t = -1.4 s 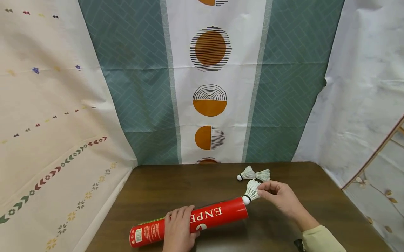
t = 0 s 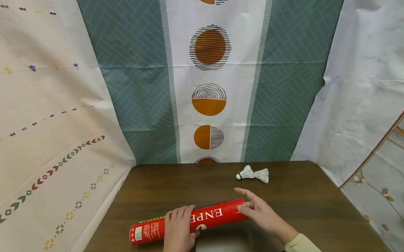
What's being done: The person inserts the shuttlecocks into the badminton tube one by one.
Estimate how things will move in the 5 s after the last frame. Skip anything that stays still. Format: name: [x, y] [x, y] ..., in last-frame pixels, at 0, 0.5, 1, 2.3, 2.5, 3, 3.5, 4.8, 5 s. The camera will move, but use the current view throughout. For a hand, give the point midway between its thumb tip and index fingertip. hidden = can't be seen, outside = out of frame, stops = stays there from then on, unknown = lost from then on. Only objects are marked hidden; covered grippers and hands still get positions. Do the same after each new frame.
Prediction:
white feather shuttlecock: [261, 175] [261, 175] [261, 176] [244, 202] hidden hidden hidden hidden hidden
white feather shuttlecock: [246, 173] [246, 173] [246, 173] [246, 173] [246, 173] [246, 173] [243, 175] [248, 196] [243, 202]
right hand: [235, 199] [267, 175] [261, 176] [242, 202] [240, 206] [238, 203] [244, 171] [250, 197] [245, 208]

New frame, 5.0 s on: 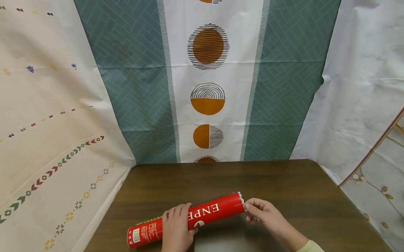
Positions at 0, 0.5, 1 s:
red badminton tube: [186, 220] [189, 221] [184, 203]
left hand: [193, 220] [196, 221] [191, 202]
right hand: [244, 207] [241, 206] [250, 195]

